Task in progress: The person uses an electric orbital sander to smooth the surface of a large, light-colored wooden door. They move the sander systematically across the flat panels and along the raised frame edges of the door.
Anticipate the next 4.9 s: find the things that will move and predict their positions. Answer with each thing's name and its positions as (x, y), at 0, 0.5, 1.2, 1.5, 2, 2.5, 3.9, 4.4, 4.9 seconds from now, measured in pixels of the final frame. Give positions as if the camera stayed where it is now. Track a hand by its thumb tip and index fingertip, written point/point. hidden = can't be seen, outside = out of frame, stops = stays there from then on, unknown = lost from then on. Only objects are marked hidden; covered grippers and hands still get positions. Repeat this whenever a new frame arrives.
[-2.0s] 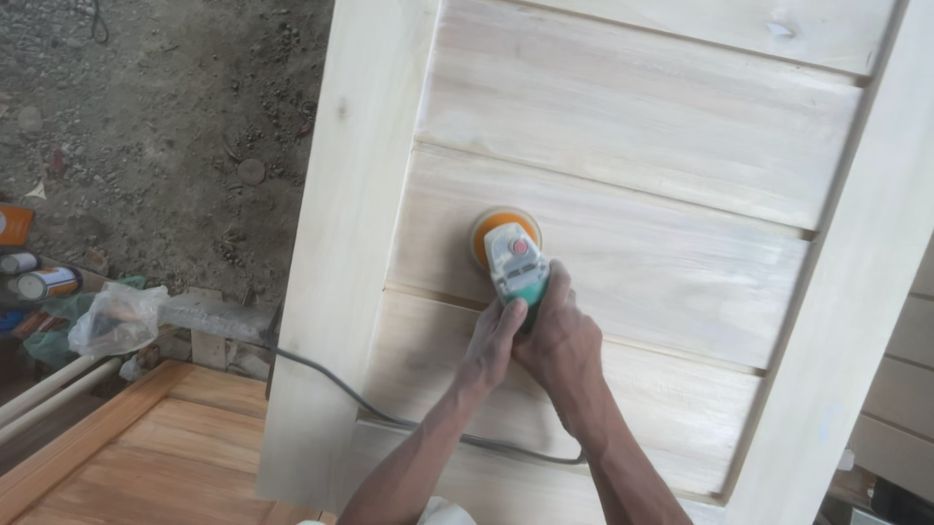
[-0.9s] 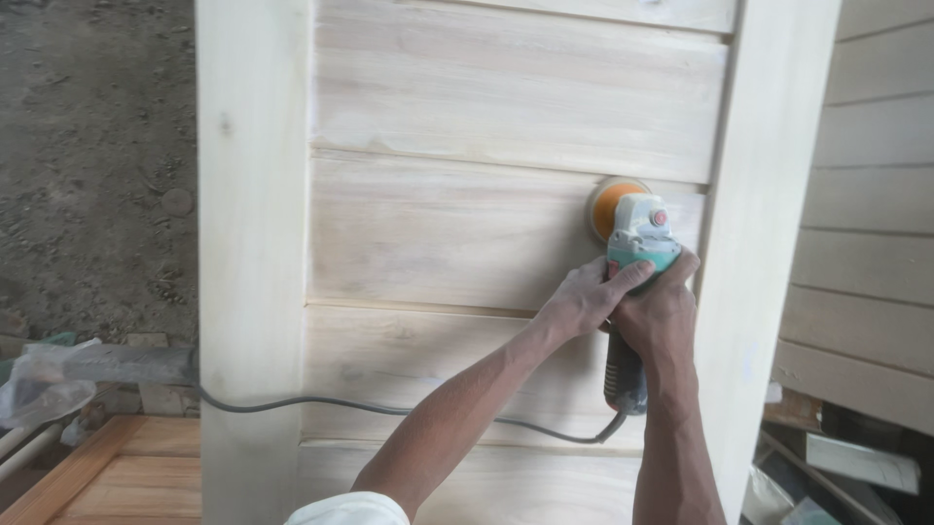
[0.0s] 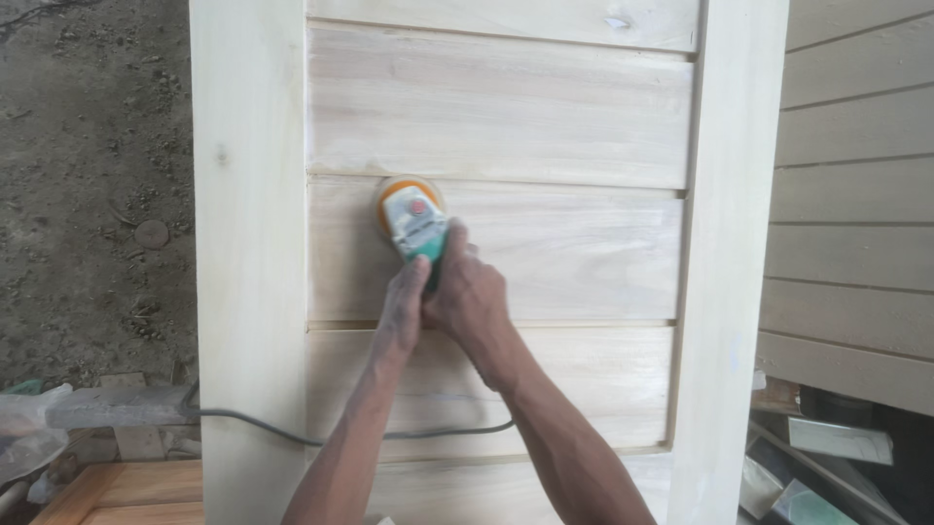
green electric sander with orange disc: (422, 242) (635, 275) (610, 464) outside outside outside (187, 258) (466, 181) (396, 197)
black power cord: (299, 439) (299, 439) (265, 519) (146, 498) outside outside (103, 158) (176, 166) (188, 130)
left hand: (420, 258)/(440, 246) (639, 288)/(623, 294) outside outside outside outside outside (89, 22)/(99, 30) (94, 55)/(80, 27)
right hand: (415, 292)/(460, 229) (606, 287)/(663, 280) (629, 493)/(615, 417) outside/(506, 492) outside outside (178, 275)/(284, 221) (483, 134)/(513, 175) (345, 204)/(443, 194)

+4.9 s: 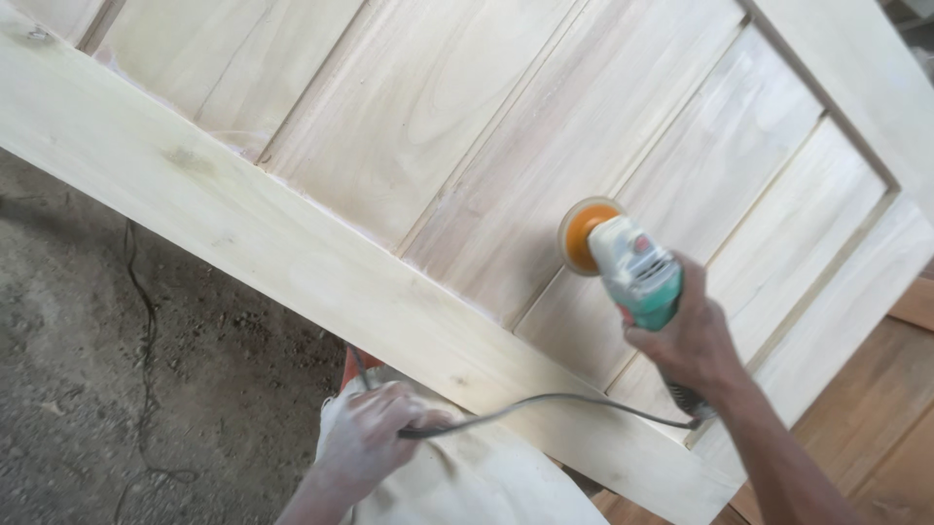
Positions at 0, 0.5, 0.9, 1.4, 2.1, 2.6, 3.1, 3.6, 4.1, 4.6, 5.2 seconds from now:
green electric sander with orange disc: (645, 289) (574, 322) (589, 317) (601, 355) (535, 312) (583, 242) (560, 307) (550, 330) (539, 324) (510, 304) (469, 264)
black power cord: (533, 400) (603, 432) (598, 414) (560, 416) (444, 322) stops
left hand: (443, 419)/(422, 416) (572, 430)/(562, 400) (536, 433)/(538, 411) (499, 405)/(483, 397) (560, 336)/(547, 323) (613, 260)/(593, 248) (584, 331)/(568, 307) (572, 356)/(559, 333) (557, 353)/(544, 332) (529, 329)/(518, 309) (492, 287)/(490, 274)
right hand: (625, 327)/(670, 254) (574, 358)/(598, 287) (588, 353)/(607, 274) (577, 386)/(628, 329) (522, 351)/(567, 285) (577, 270)/(607, 208) (549, 334)/(586, 277) (541, 355)/(577, 302) (527, 353)/(566, 298) (507, 333)/(536, 273) (475, 295)/(492, 224)

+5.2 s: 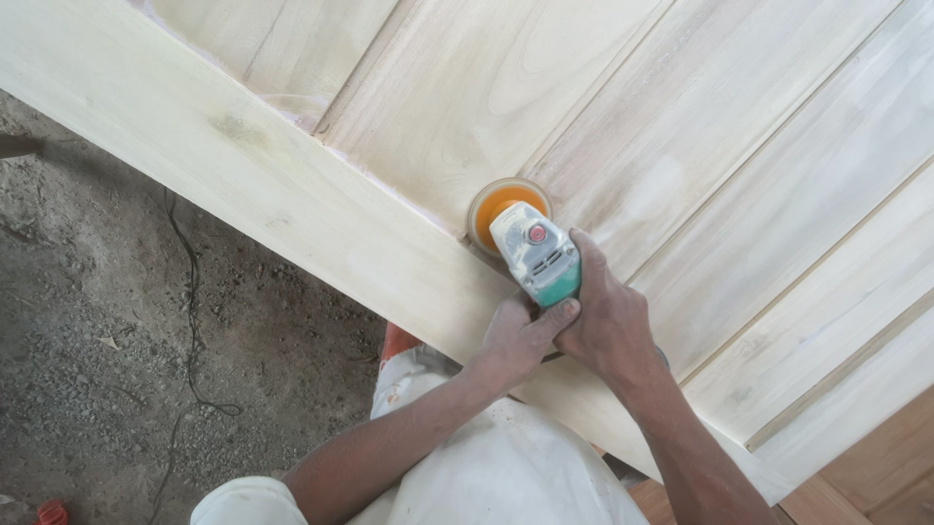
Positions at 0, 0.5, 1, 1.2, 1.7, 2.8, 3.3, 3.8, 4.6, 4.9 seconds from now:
green electric sander with orange disc: (547, 270) (542, 262) (542, 280) (577, 307) (648, 315) (743, 217) (734, 249) (635, 333) (726, 189) (831, 110)
left hand: (578, 304)/(564, 278) (569, 298)/(559, 278) (572, 316)/(566, 298) (605, 345)/(590, 320) (678, 354)/(651, 320) (776, 252)/(724, 254) (759, 286)/(709, 288) (660, 373)/(639, 340) (758, 222)/(717, 214) (869, 141)/(801, 169)
right hand: (551, 305)/(580, 228) (548, 300)/(579, 223) (550, 325)/(580, 245) (567, 355)/(613, 276) (643, 344)/(685, 286) (711, 247)/(783, 185) (703, 277)/(773, 223) (627, 365)/(673, 305) (703, 224)/(770, 157) (798, 143)/(885, 76)

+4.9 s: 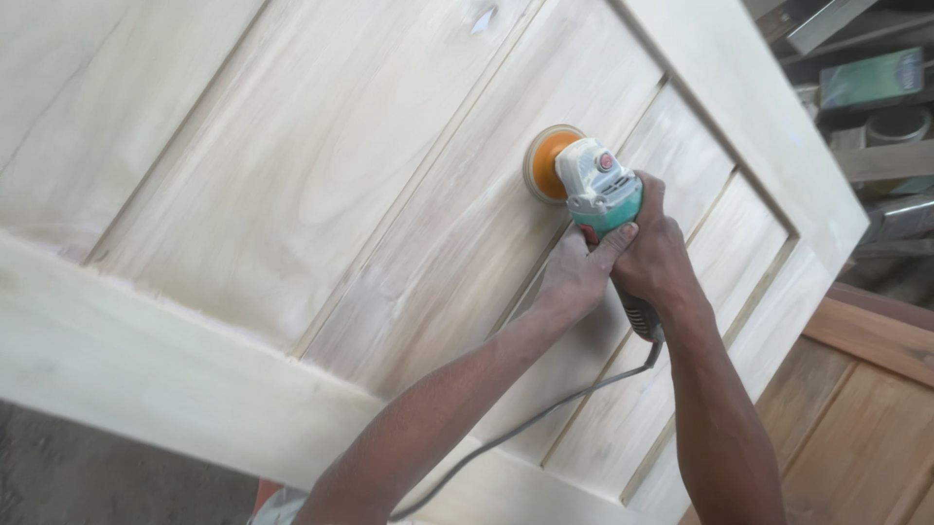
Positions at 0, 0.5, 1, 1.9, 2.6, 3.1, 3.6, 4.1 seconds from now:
green electric sander with orange disc: (606, 204) (655, 129) (561, 278) (437, 353) (564, 183) (619, 96) (476, 282) (428, 332)
left hand: (632, 231)/(601, 249) (684, 141)/(632, 159) (579, 314)/(549, 299) (464, 385)/(454, 352) (587, 207)/(558, 217) (645, 107)/(596, 133) (498, 323)/(477, 290) (453, 366)/(444, 332)
right hand: (586, 233)/(636, 177) (622, 154)/(691, 111) (539, 307)/(588, 251) (449, 390)/(466, 311) (542, 218)/(596, 150) (583, 116)/(656, 75) (467, 326)/(506, 251) (441, 381)/(458, 293)

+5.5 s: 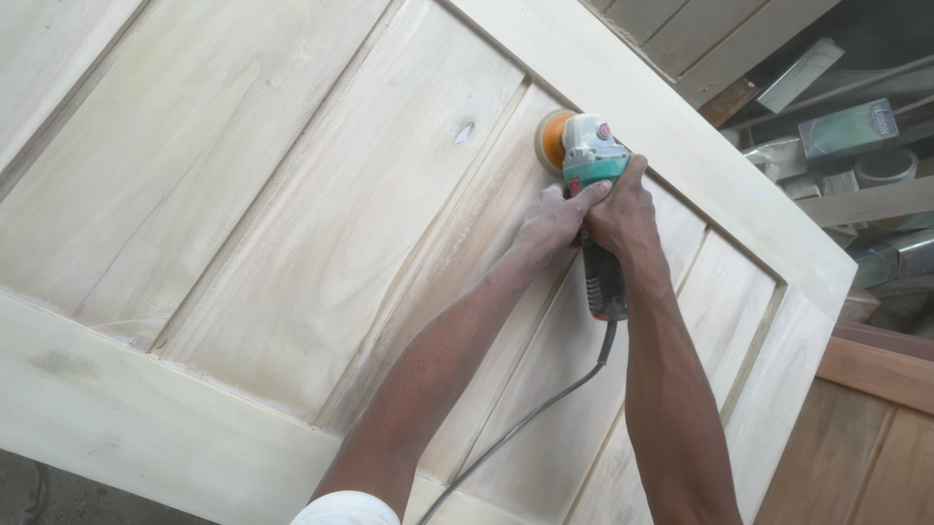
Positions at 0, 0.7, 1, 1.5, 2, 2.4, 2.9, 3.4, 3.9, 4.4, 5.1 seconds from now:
green electric sander with orange disc: (594, 172) (556, 253) (597, 220) (592, 267) (460, 432) outside (568, 520) outside (364, 435) (328, 428) (246, 385)
black power cord: (518, 426) (518, 426) (518, 426) (518, 426) outside outside outside outside outside outside (149, 493)
left hand: (608, 184)/(573, 207) (571, 276)/(553, 278) (608, 241)/(578, 251) (602, 287)/(576, 288) (464, 479)/(461, 446) outside outside outside (255, 524)/(264, 487) (311, 480)/(313, 485) (229, 430)/(243, 444)
right hand: (572, 190)/(625, 164) (537, 284)/(585, 236) (577, 237)/(625, 212) (569, 278)/(621, 255) (439, 465)/(487, 406) (526, 506)/(497, 461) (582, 504)/(595, 447) outside/(590, 524) (326, 481)/(400, 414) (296, 467)/(370, 398) (237, 421)/(284, 342)

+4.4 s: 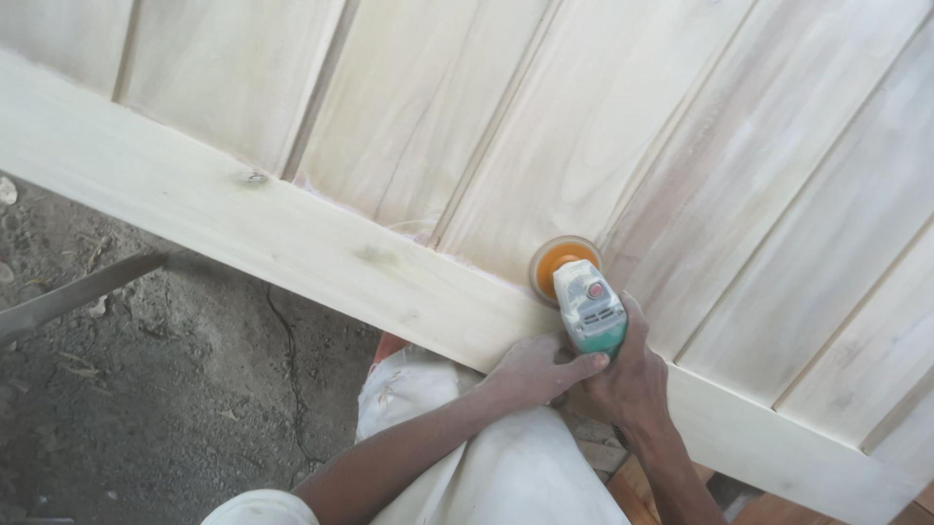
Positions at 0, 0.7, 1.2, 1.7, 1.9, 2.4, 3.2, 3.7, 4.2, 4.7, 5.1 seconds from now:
green electric sander with orange disc: (595, 321) (524, 285) (528, 220) (530, 222) (565, 154) outside outside outside outside (787, 10) (727, 65)
black power cord: (516, 399) (498, 367) (524, 355) (540, 335) (579, 276) (663, 166) (743, 88) (516, 192) outside (610, 223) (595, 243)
left hand: (605, 362)/(580, 365) (532, 322)/(522, 331) (544, 257)/(532, 273) (551, 252)/(542, 276) (586, 183)/(577, 204) (691, 3)/(663, 67) outside outside outside (807, 37)/(752, 75) (754, 87)/(728, 114)
right hand: (569, 351)/(630, 296) (520, 313)/(553, 247) (520, 269)/(559, 181) (529, 269)/(557, 181) (563, 198)/(593, 104) (641, 39)/outside outside outside outside (759, 43)/outside (712, 99)/(776, 27)

